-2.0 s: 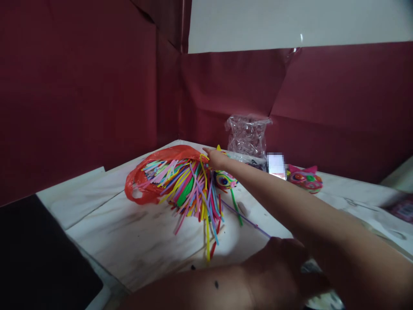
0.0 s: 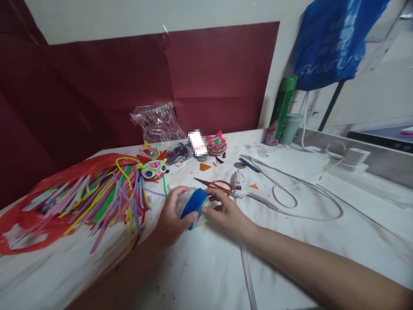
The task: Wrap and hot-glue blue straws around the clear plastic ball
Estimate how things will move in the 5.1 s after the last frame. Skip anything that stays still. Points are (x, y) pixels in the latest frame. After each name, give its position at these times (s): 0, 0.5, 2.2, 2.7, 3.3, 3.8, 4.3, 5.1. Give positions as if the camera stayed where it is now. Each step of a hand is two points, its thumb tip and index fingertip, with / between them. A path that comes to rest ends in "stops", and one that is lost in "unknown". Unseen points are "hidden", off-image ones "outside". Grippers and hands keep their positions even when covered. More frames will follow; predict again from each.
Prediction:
clear plastic ball with blue wrapping: (193, 208) (194, 208) (179, 202) stops
white hot glue gun: (240, 185) (240, 185) (245, 169) (222, 204) (217, 209) (218, 207) stops
left hand: (194, 212)/(188, 191) (195, 214)/(189, 191) (176, 201)/(169, 184) (181, 203)/(172, 184) (183, 203)/(174, 185) stops
right hand: (202, 209)/(202, 194) (203, 211)/(203, 195) (245, 179)/(240, 182) (230, 216)/(224, 219) (225, 221)/(224, 226) (226, 219)/(227, 224) (226, 220)/(230, 225) (227, 218)/(231, 222)

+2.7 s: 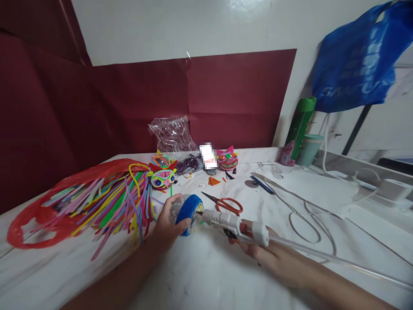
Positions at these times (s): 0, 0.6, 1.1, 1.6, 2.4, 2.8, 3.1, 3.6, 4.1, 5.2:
right hand: (241, 242)/(234, 244) (236, 247)/(234, 253) (237, 246)/(238, 251) (237, 246)/(241, 253) (239, 244)/(243, 251) (240, 242)/(241, 250) (238, 244)/(243, 253) stops

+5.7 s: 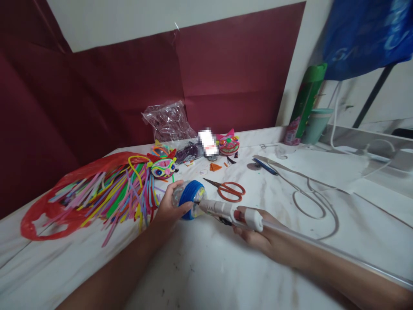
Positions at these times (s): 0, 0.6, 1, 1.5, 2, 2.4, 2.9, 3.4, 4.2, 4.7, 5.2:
clear plastic ball with blue wrapping: (190, 200) (190, 200) (187, 199) (183, 199) (188, 207) (185, 209) (159, 222) (155, 217) (158, 215) (163, 212) (171, 213)
white hot glue gun: (231, 214) (234, 206) (241, 193) (259, 181) (262, 188) stops
left hand: (192, 202)/(183, 183) (193, 203)/(185, 183) (187, 201)/(181, 183) (180, 200)/(176, 183) (187, 217)/(179, 188) (192, 225)/(179, 193) (173, 246)/(141, 232) (172, 240)/(137, 222) (173, 237)/(145, 215) (175, 234)/(154, 210) (182, 237)/(163, 207)
right hand: (239, 227)/(242, 234) (241, 221)/(236, 223) (246, 205)/(242, 210) (264, 191)/(267, 188) (262, 184)/(261, 178) (212, 169)/(213, 169) (197, 213)/(177, 196) (194, 217)/(172, 200) (197, 219)/(172, 200) (190, 218)/(175, 192) unknown

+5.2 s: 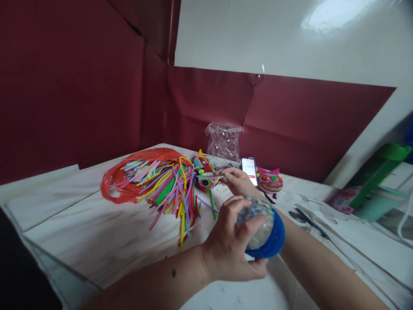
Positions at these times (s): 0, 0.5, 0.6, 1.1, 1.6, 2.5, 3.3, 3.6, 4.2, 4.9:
clear plastic ball with blue wrapping: (260, 228) (240, 217) (237, 217) (254, 234) (259, 242) (259, 242) (256, 242) stops
light blue pipe-cleaner straw: hidden (330, 162) (389, 174) (355, 215) (332, 242) (329, 248) (330, 250) (330, 254) (333, 261) (330, 258)
left hand: (259, 256)/(268, 221) (239, 227)/(236, 200) (236, 223)/(232, 199) (256, 238)/(247, 210) (264, 247)/(253, 216) (267, 249)/(254, 216) (263, 244)/(252, 216) (257, 239)/(248, 214) (259, 243)/(249, 214) (261, 242)/(250, 214)

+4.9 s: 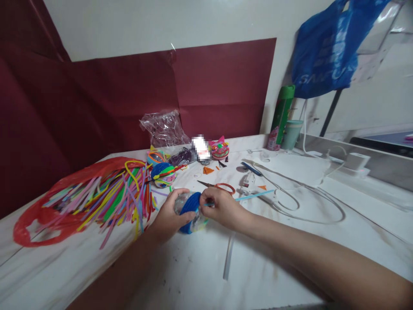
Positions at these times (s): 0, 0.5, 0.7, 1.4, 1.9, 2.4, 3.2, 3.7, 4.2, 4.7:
clear plastic ball with blue wrapping: (191, 213) (191, 213) (189, 210) (183, 202) (183, 203) (182, 202) (182, 201) (185, 202) (184, 203) (182, 206)
light blue pipe-cleaner straw: (239, 199) (239, 197) (235, 187) (205, 173) (199, 173) (194, 175) (187, 172) (193, 180) (194, 182) (200, 186)
left hand: (194, 212)/(188, 193) (192, 209)/(188, 193) (187, 203)/(183, 191) (175, 193)/(176, 186) (174, 192)/(176, 186) (174, 192)/(174, 187) (170, 190)/(172, 187) (172, 189)/(175, 188) (176, 194)/(174, 188) (181, 203)/(175, 188)
right hand: (205, 208)/(203, 209) (203, 207)/(202, 206) (205, 199)/(202, 199) (202, 203)/(206, 207) (208, 193)/(206, 197) (207, 196)/(208, 194) (212, 188)/(209, 187) (199, 211)/(195, 197) (198, 214)/(197, 202) (198, 221)/(195, 207)

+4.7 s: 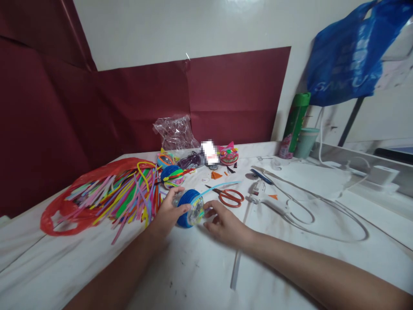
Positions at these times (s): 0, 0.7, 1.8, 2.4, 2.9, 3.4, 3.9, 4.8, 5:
light blue pipe-cleaner straw: (209, 190) (207, 186) (203, 183) (206, 188) (224, 195) (224, 195) (223, 195) (223, 192) (224, 192)
left hand: (190, 205)/(184, 190) (183, 194)/(183, 188) (185, 206)/(188, 211) (193, 213)/(186, 189) (195, 212)/(194, 191) (193, 210)/(192, 190) (187, 201)/(192, 192) (161, 187)/(162, 193) (167, 190)/(166, 187)
right hand: (206, 225)/(204, 211) (206, 221)/(203, 208) (206, 210)/(208, 210) (205, 211)/(205, 204) (204, 211)/(204, 197) (205, 207)/(204, 199) (205, 206)/(203, 201) (205, 205)/(206, 205) (205, 205)/(207, 205)

